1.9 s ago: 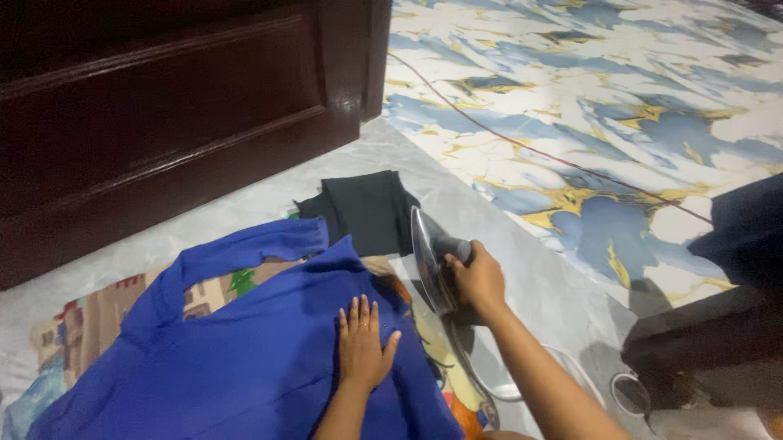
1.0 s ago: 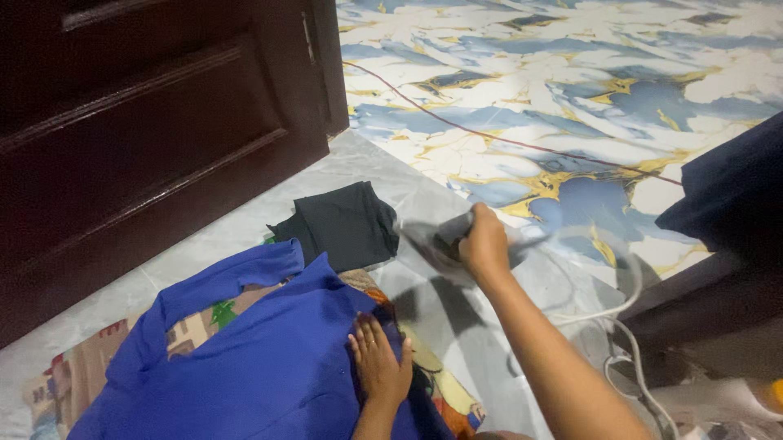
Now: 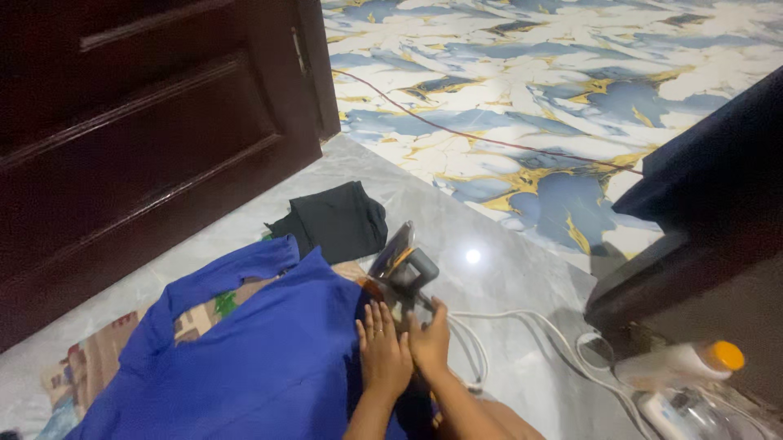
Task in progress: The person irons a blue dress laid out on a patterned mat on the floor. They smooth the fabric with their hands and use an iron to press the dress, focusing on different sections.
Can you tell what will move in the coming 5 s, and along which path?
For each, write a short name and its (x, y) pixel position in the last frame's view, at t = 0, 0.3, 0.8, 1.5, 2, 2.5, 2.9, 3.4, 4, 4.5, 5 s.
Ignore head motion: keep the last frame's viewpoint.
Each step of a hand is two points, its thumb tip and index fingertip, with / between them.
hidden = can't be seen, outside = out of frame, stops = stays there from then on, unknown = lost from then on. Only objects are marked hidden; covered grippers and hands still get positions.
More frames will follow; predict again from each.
blue long-sleeved dress: (263, 373) (263, 373) (263, 373) (263, 373) (263, 373) (263, 373) (263, 373) (263, 373) (263, 373) (236, 346) (248, 347)
left hand: (404, 332)/(379, 303) (375, 330)/(357, 301) (347, 344)/(325, 314) (345, 374)/(319, 343) (332, 403)/(306, 377) (295, 433)/(289, 391) outside/(283, 404) outside/(286, 407) outside/(282, 406) (201, 439)/(207, 413) (290, 390)/(260, 356)
right hand: (411, 313)/(434, 299) (377, 319)/(386, 292) (356, 335)/(358, 299) (377, 315)/(348, 300) (407, 391)/(369, 358) (409, 332)/(388, 320) (391, 388)/(365, 356) (389, 415)/(353, 383) (396, 373)/(379, 357) (392, 301)/(380, 293) (363, 353)/(346, 314)

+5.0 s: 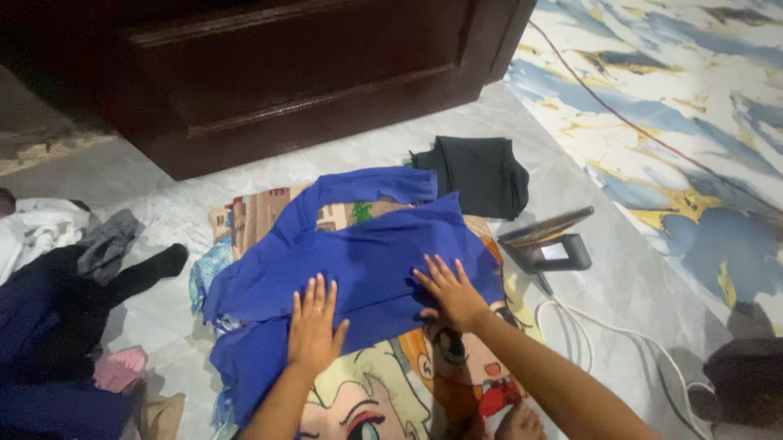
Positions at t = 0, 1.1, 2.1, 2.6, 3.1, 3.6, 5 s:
left hand: (348, 319)/(331, 279) (386, 347)/(374, 311) (383, 320)/(363, 287) (366, 326)/(345, 292) stops
right hand: (421, 314)/(417, 271) (399, 348)/(389, 300) (417, 305)/(425, 260) (431, 307)/(445, 265) (431, 307)/(444, 265) (429, 307)/(444, 266) (432, 299)/(446, 265)

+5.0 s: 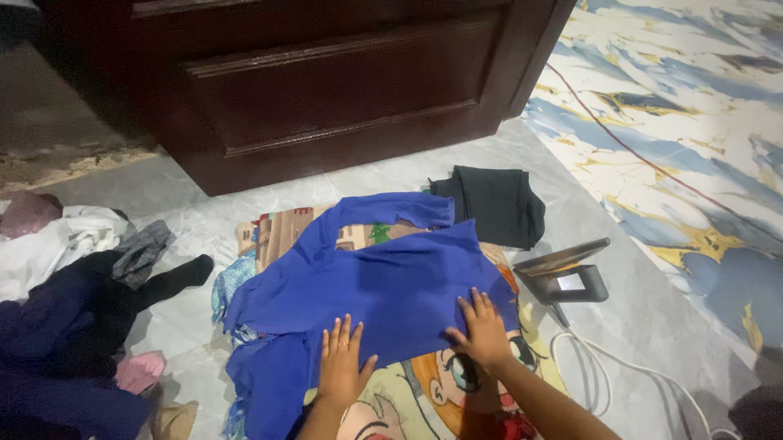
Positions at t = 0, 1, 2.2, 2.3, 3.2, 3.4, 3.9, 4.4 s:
left hand: (375, 355)/(358, 321) (361, 377)/(356, 368) (317, 357)/(317, 325) (310, 367)/(301, 333) (307, 365)/(302, 367) (346, 408)/(332, 395) (341, 309)/(333, 322) (346, 351)/(336, 319)
right hand: (447, 331)/(463, 296) (478, 334)/(486, 308) (392, 357)/(388, 312) (382, 359)/(378, 314) (354, 338)/(342, 348) (355, 322)/(344, 334) (370, 349)/(365, 344) (421, 290)/(421, 279)

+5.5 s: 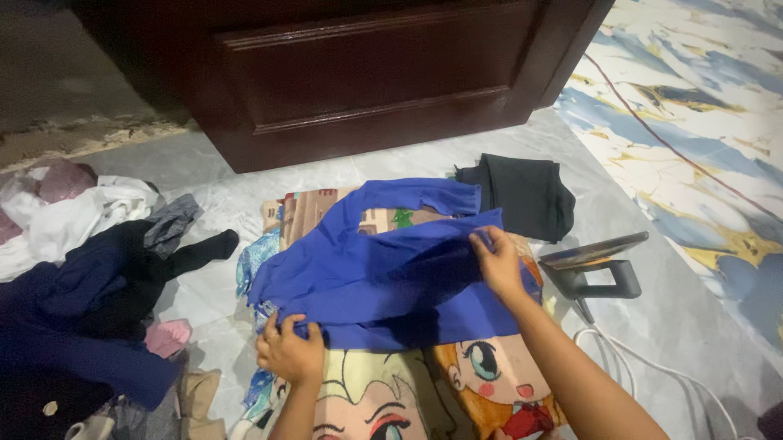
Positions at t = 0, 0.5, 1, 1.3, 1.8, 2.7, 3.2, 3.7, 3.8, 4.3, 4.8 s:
blue long-sleeved dress: (385, 284) (386, 284) (399, 297) stops
left hand: (310, 326)/(294, 319) (294, 347)/(290, 341) (402, 336)/(396, 301) (402, 353)/(397, 307) (379, 365)/(400, 326) (390, 332)/(368, 296) (385, 330)/(362, 297) (397, 335)/(374, 297) (401, 338)/(379, 299) (426, 327)/(407, 287) (488, 306)/(474, 260)
right hand: (472, 238)/(473, 236) (489, 263)/(498, 263) (437, 347)/(434, 299) (482, 327)/(475, 310) (483, 318)/(492, 307) (452, 335)/(467, 288) (446, 349)/(459, 295) (453, 342)/(475, 294) (453, 339)/(473, 291) (463, 344)/(487, 293) (524, 325)/(575, 301)

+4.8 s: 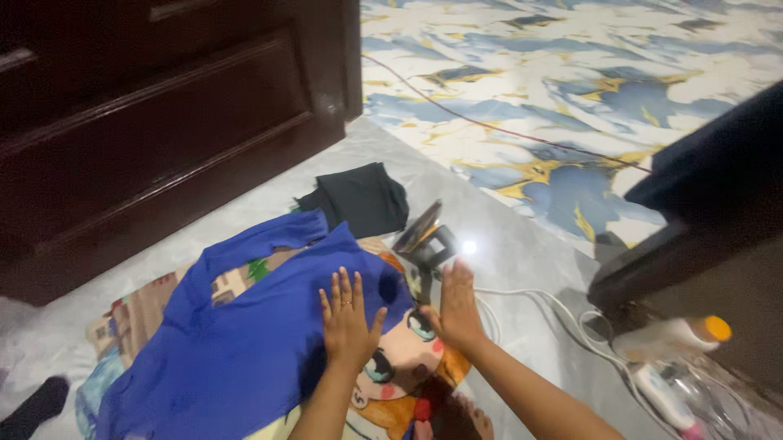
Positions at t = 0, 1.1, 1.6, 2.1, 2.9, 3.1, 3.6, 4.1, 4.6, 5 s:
gray electric iron: (425, 240) (415, 245) (363, 270) (302, 347) (248, 370) (240, 369) (265, 375) (354, 316) (363, 311) (394, 260)
left hand: (383, 308)/(353, 273) (394, 308)/(363, 272) (338, 330)/(299, 298) (275, 394)/(242, 369) (258, 408)/(216, 391) (256, 411)/(212, 395) (274, 387)/(214, 380) (311, 369)/(276, 347) (316, 370)/(280, 345) (331, 361)/(295, 335)
right hand: (422, 309)/(449, 267) (432, 258)/(442, 245) (379, 253)/(399, 240) (324, 352)/(334, 320) (275, 371)/(292, 345) (256, 367)/(271, 341) (284, 378)/(304, 352) (352, 309)/(374, 292) (363, 301)/(382, 283) (419, 249)/(432, 243)

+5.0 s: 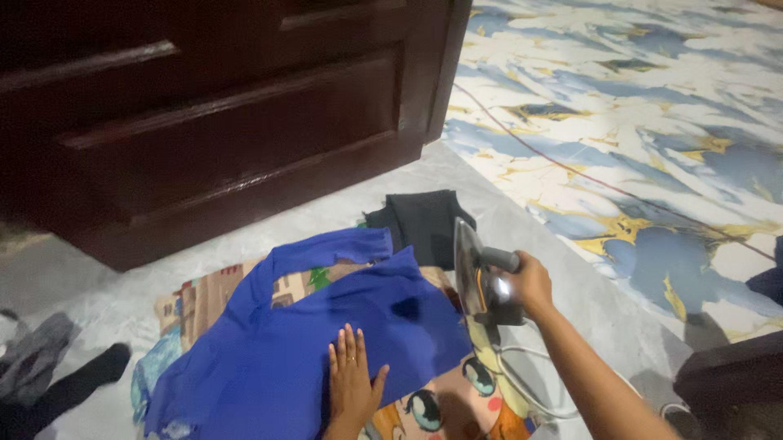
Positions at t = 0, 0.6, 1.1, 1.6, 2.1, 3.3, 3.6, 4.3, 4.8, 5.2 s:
blue long-sleeved dress: (300, 357) (300, 357) (300, 357) (300, 357) (335, 382) (313, 363) (316, 380) (326, 380) (327, 368) (318, 368)
gray electric iron: (483, 276) (494, 277) (512, 289) stops
left hand: (386, 365)/(356, 331) (448, 344)/(425, 301) (445, 344)/(423, 303) (375, 337)/(349, 303) (283, 335)/(250, 309) (236, 395)/(228, 389) (247, 373)/(227, 357) (290, 387)/(262, 362) (285, 388)/(253, 353) (280, 384)/(275, 375)
right hand: (492, 269)/(506, 266) (502, 293)/(514, 293) (464, 321)/(495, 294) (404, 329)/(400, 289) (395, 301)/(386, 273) (424, 330)/(414, 309) (378, 294)/(382, 277) (343, 265)/(331, 267) (301, 321)/(292, 314) (291, 359)/(290, 343)

